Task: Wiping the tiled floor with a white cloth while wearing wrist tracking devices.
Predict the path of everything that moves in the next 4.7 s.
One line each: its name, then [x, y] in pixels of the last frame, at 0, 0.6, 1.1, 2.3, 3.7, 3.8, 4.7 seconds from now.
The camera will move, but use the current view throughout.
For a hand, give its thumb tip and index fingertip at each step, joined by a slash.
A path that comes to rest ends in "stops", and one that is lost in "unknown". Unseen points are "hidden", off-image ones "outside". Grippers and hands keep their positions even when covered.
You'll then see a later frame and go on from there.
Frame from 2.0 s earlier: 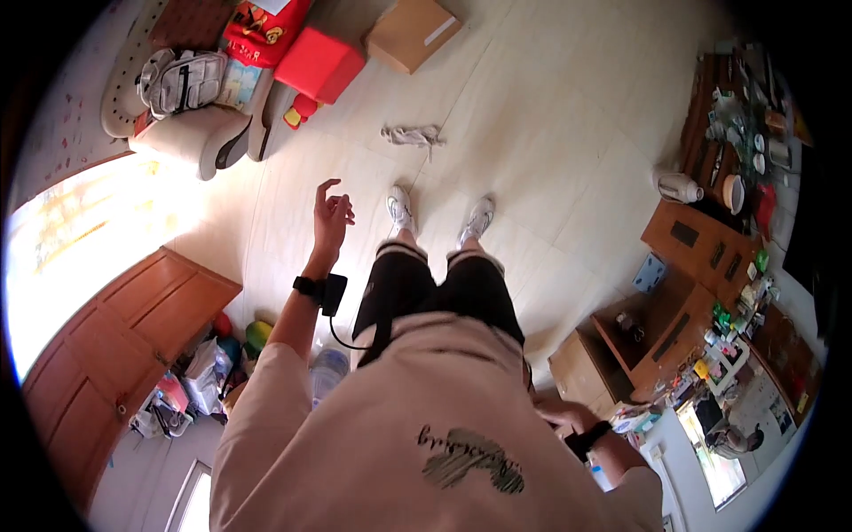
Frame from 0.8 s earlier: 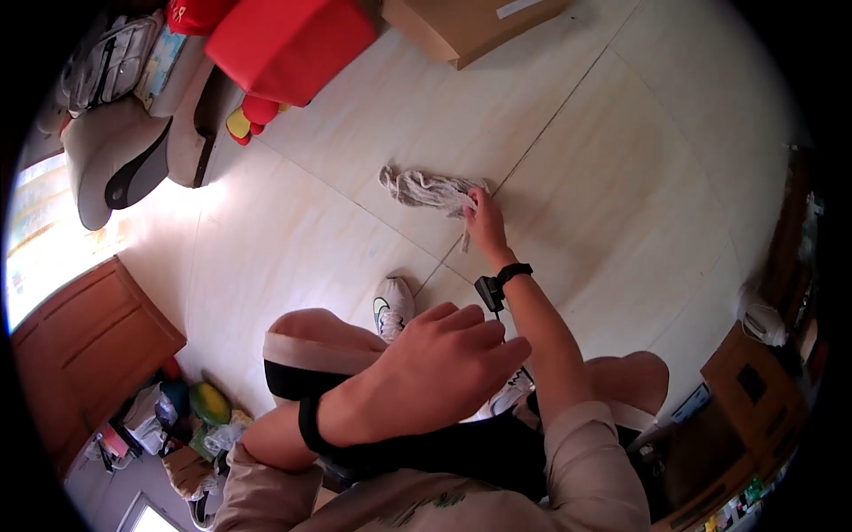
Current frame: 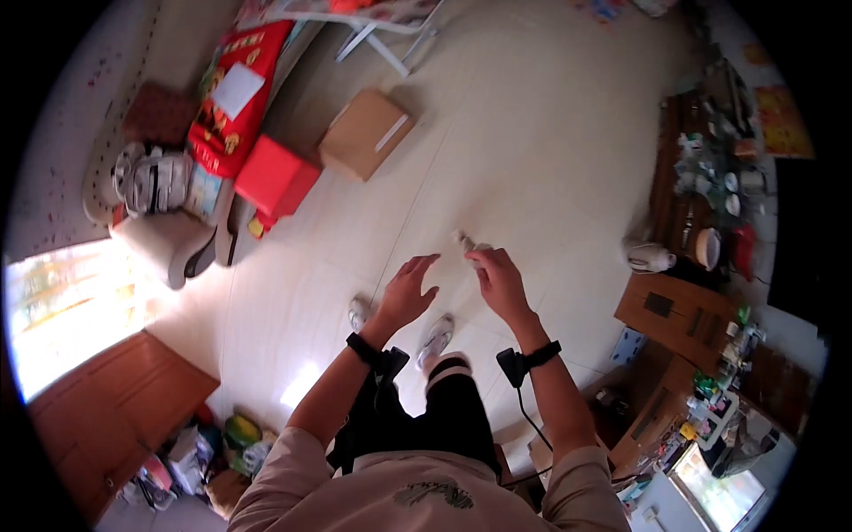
white cloth: [469, 246] [689, 106] [669, 18] [689, 1] [650, 9] [649, 9] [637, 8]
left hand: [439, 284]/[439, 260] [587, 144]/[582, 130] [595, 35]/[590, 33] [662, 3]/[658, 2] [638, 9]/[635, 8] [637, 10]/[634, 9] [639, 18]/[636, 18]
right hand: [477, 268]/[466, 255] [634, 139]/[630, 122] [650, 54]/[646, 43] [684, 25]/[684, 28] [652, 21]/[651, 21] [650, 21]/[648, 21] [636, 17]/[636, 15]

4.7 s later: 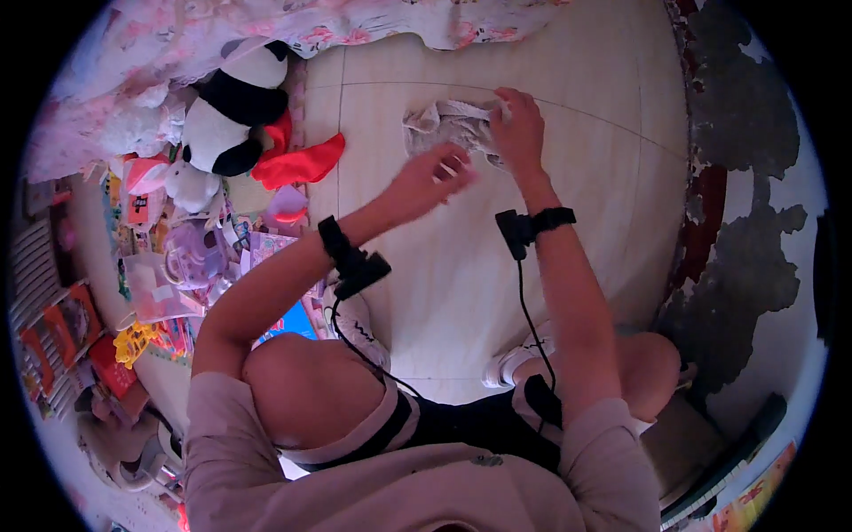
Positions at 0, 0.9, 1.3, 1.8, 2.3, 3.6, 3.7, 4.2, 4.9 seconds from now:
white cloth: [454, 130] [444, 135] [444, 135] [444, 135] [444, 135] [439, 140] [447, 160] [456, 125] [436, 142]
left hand: [479, 186]/[477, 163] [507, 217]/[502, 216] [499, 201]/[495, 206] [405, 136]/[423, 138] [406, 140]/[416, 146] [434, 163]/[421, 139] [434, 167]/[425, 144] [407, 113]/[415, 100] [415, 207]/[422, 191]
right hand: [494, 105]/[494, 86] [502, 109]/[497, 103] [513, 117]/[502, 107] [434, 139]/[428, 123] [379, 261]/[344, 243] [475, 150]/[471, 139] [482, 175]/[473, 163] [512, 102]/[509, 90] [433, 143]/[440, 111]

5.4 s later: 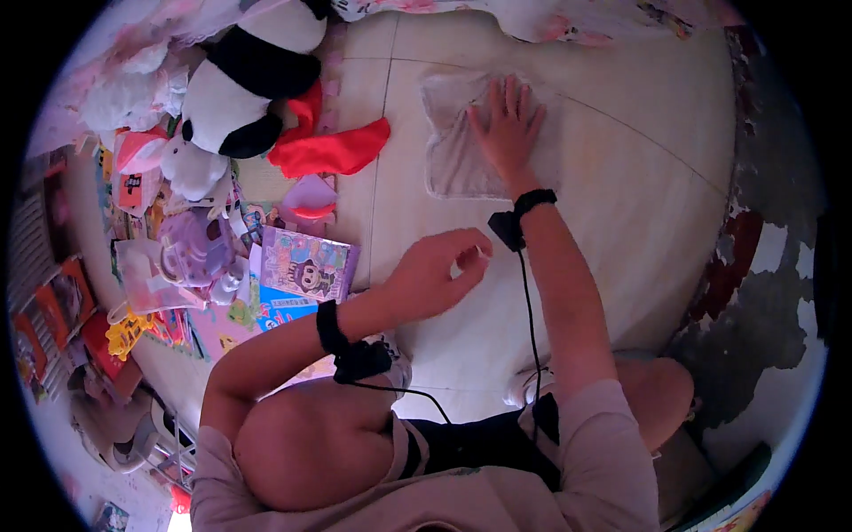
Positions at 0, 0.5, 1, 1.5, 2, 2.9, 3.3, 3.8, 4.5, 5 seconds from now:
white cloth: [489, 134] [457, 95] [412, 97] [533, 88] [478, 91] [465, 223] [439, 198] [496, 86] [519, 156] [575, 103]
left hand: [479, 261]/[484, 249] [465, 269]/[453, 260] [462, 202]/[441, 193] [481, 215]/[462, 207] [452, 190]/[440, 180] [455, 219]/[453, 222] [466, 236]/[459, 233] [442, 221]/[438, 224] [452, 215]/[446, 219] [451, 215]/[445, 220]
right hand: [467, 107]/[493, 76] [425, 72]/[443, 38] [391, 92]/[393, 60] [519, 72]/[540, 46] [444, 95]/[446, 59] [429, 277]/[420, 242] [432, 198]/[415, 166] [472, 108]/[469, 71] [509, 155]/[498, 118] [571, 85]/[594, 66]

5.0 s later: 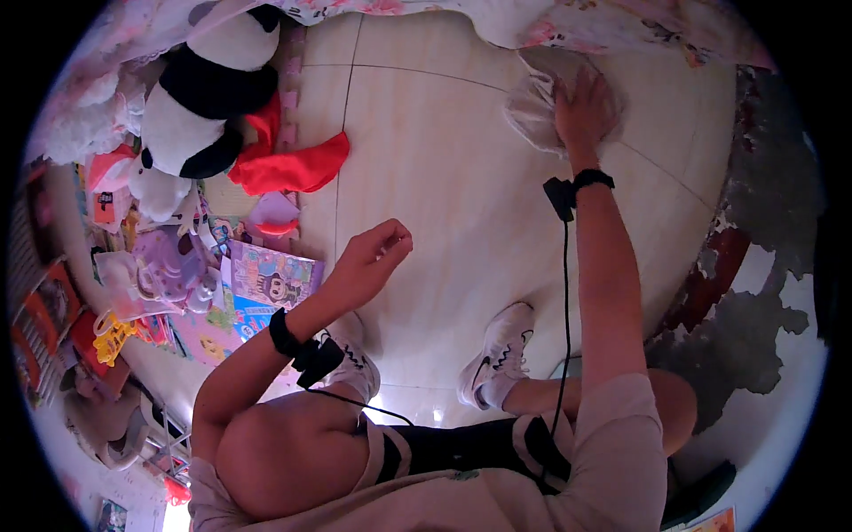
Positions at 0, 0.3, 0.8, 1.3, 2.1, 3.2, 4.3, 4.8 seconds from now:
white cloth: [560, 106] [546, 172] [536, 178] [606, 173] [430, 246] [492, 281] [494, 286] [468, 309]
left hand: [411, 240]/[406, 243] [428, 240]/[421, 245] [425, 249]/[420, 250] [418, 248]/[412, 251] [466, 266]/[465, 262] [480, 288]/[495, 260] [480, 295]/[502, 267] [455, 310]/[477, 280]
right hand: [557, 88]/[585, 69] [522, 204]/[531, 165] [524, 159]/[534, 122] [605, 164]/[631, 157] [397, 264]/[401, 230] [480, 283]/[506, 263] [491, 293]/[515, 271] [468, 302]/[490, 283]

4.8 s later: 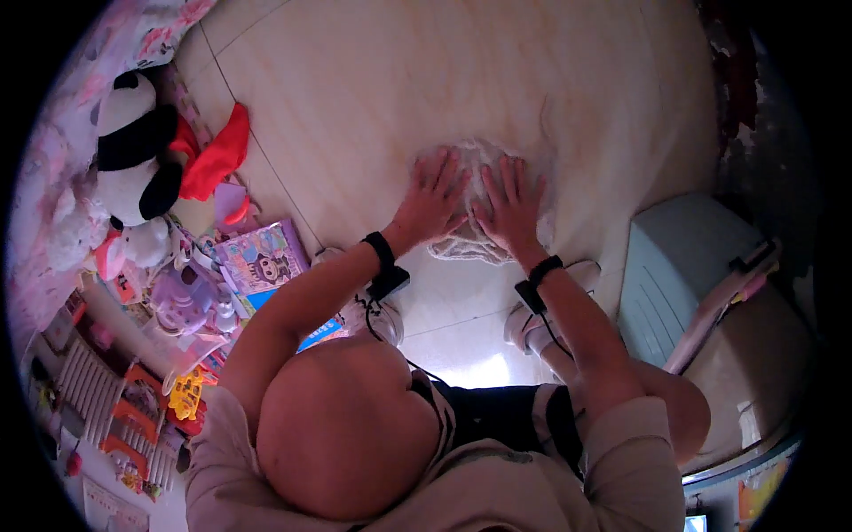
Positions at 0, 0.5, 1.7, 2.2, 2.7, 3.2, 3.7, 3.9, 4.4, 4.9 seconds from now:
white cloth: [477, 199] [443, 111] [509, 140] [505, 144] [495, 200] [488, 198] [501, 221] [506, 246] [496, 273] [407, 215]
left hand: [464, 209]/[466, 161] [438, 115]/[426, 65] [504, 130]/[500, 83] [494, 159]/[498, 109] [479, 216]/[493, 170] [479, 210]/[478, 171] [493, 240]/[493, 200] [490, 256]/[492, 214] [478, 290]/[485, 244] [407, 227]/[372, 179]
right hand: [473, 192]/[483, 157] [440, 94]/[441, 55] [511, 119]/[518, 79] [507, 146]/[517, 108] [489, 198]/[499, 164] [486, 180]/[488, 149] [509, 217]/[516, 188] [509, 240]/[518, 212] [497, 263]/[504, 237] [405, 199]/[399, 167]

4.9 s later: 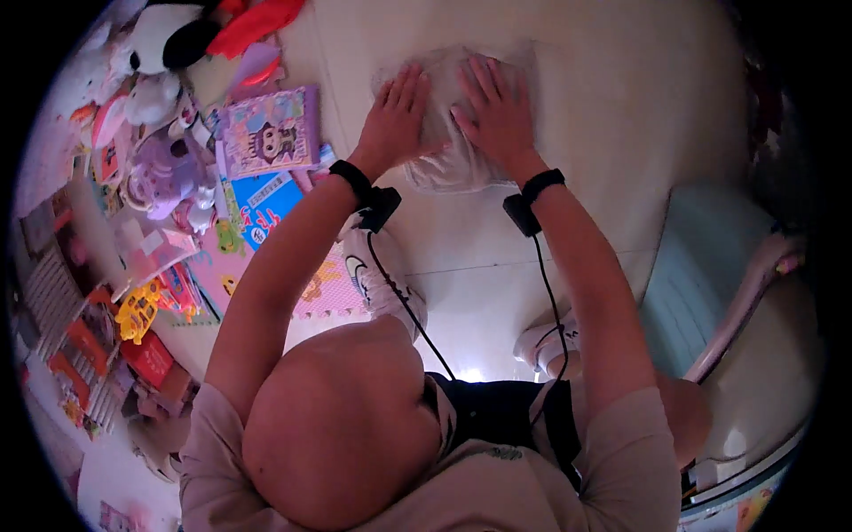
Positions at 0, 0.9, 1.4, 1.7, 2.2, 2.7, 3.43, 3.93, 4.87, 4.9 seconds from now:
white cloth: [453, 120] [472, 215] [474, 122] [482, 151] [489, 211] [495, 136] [495, 167] [506, 171] [476, 279] [476, 277]
left hand: [448, 137]/[426, 71] [454, 239]/[457, 180] [472, 140]/[460, 80] unknown
right hand: [454, 104]/[459, 65] [480, 212]/[479, 175] [481, 120]/[485, 82] [493, 156]/[498, 118] [495, 223]/[500, 189] [504, 137]/[513, 98] [504, 164]/[514, 127] [519, 162]/[529, 130] [481, 286]/[494, 259] [481, 284]/[495, 257]

